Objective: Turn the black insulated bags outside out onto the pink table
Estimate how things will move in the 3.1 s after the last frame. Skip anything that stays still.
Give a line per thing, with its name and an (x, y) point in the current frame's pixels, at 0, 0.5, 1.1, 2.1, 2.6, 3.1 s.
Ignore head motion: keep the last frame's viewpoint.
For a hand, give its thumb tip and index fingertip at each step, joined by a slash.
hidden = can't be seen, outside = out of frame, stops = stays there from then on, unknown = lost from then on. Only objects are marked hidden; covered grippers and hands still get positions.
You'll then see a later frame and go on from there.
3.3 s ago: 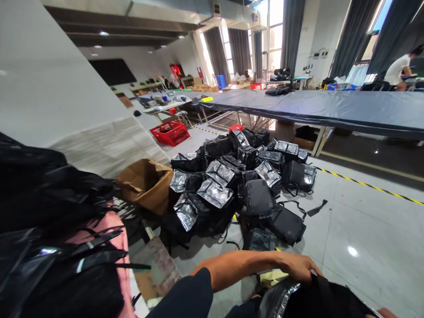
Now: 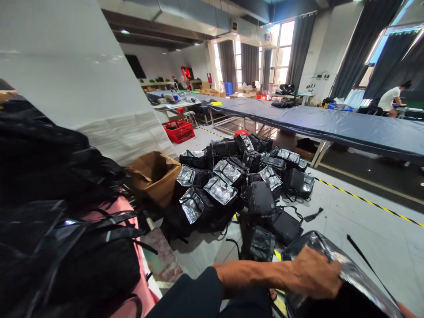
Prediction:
black insulated bag with silver lining: hidden outside outside (335, 288) (335, 280) (328, 306)

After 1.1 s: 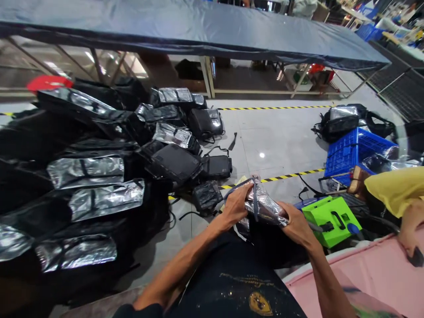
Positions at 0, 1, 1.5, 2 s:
black insulated bag with silver lining: (263, 215) (254, 189) (252, 184) (255, 200)
left hand: (248, 202)/(253, 184) (248, 176)/(251, 172) (250, 171)/(254, 164) (252, 193)/(247, 170)
right hand: (277, 218)/(269, 206) (264, 171)/(267, 178) unknown

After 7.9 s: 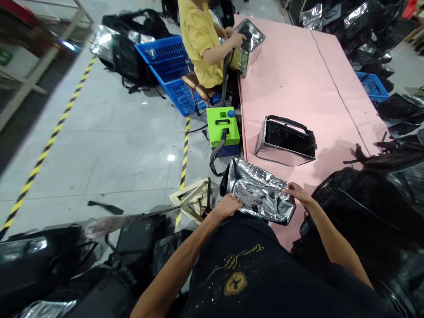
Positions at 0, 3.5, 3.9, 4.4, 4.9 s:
black insulated bag with silver lining: (260, 190) hidden hidden outside outside
black insulated bag with silver lining: (286, 141) hidden (261, 166) (207, 199) (124, 235)
left hand: (237, 207)/(238, 209) (209, 221)/(214, 211) (207, 201)/(200, 183) (159, 232)/(151, 207) (81, 283)/(89, 263)

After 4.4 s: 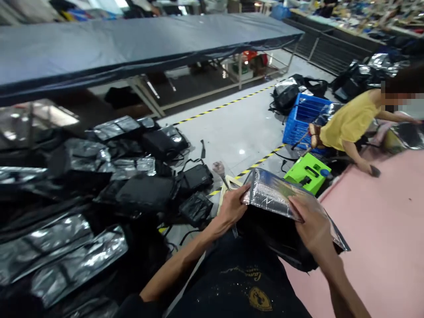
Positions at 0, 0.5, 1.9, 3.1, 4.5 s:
black insulated bag with silver lining: (288, 219) (242, 189) (234, 180) (213, 183) (212, 181)
left hand: (244, 202)/(255, 185) (204, 184)/(211, 179) (211, 160)/(210, 161) (224, 170)/(211, 152) (206, 171)/(201, 161)
right hand: (298, 213)/(287, 197) (227, 173)/(221, 169) (224, 158)/(225, 160) (248, 186)/(238, 169) (214, 150)/(221, 158)

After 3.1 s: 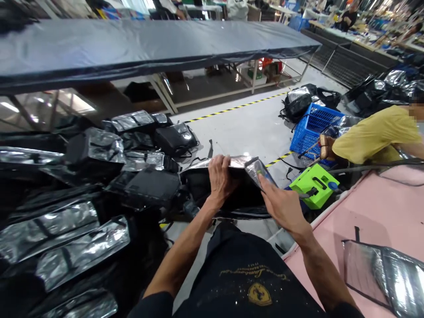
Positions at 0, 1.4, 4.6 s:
black insulated bag with silver lining: (229, 187) (223, 184) (256, 185)
left hand: (239, 174)/(229, 155) (218, 172)/(213, 161) unknown
right hand: (265, 194)/(257, 176) (227, 153)/(233, 160) (251, 165)/(252, 165)

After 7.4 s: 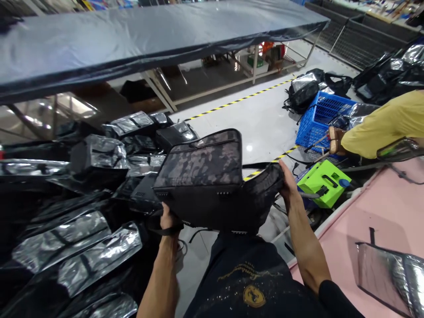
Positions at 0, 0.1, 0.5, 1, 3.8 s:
black insulated bag with silver lining: (212, 185) (213, 184) (268, 236) (302, 267) hidden
black insulated bag with silver lining: (391, 276) (391, 276) (391, 276) (391, 276) (367, 273)
right hand: (278, 160)/(271, 169) (287, 159)/(280, 167) (355, 193)/(334, 201) (386, 250)/(374, 253) (381, 294)/(383, 291)

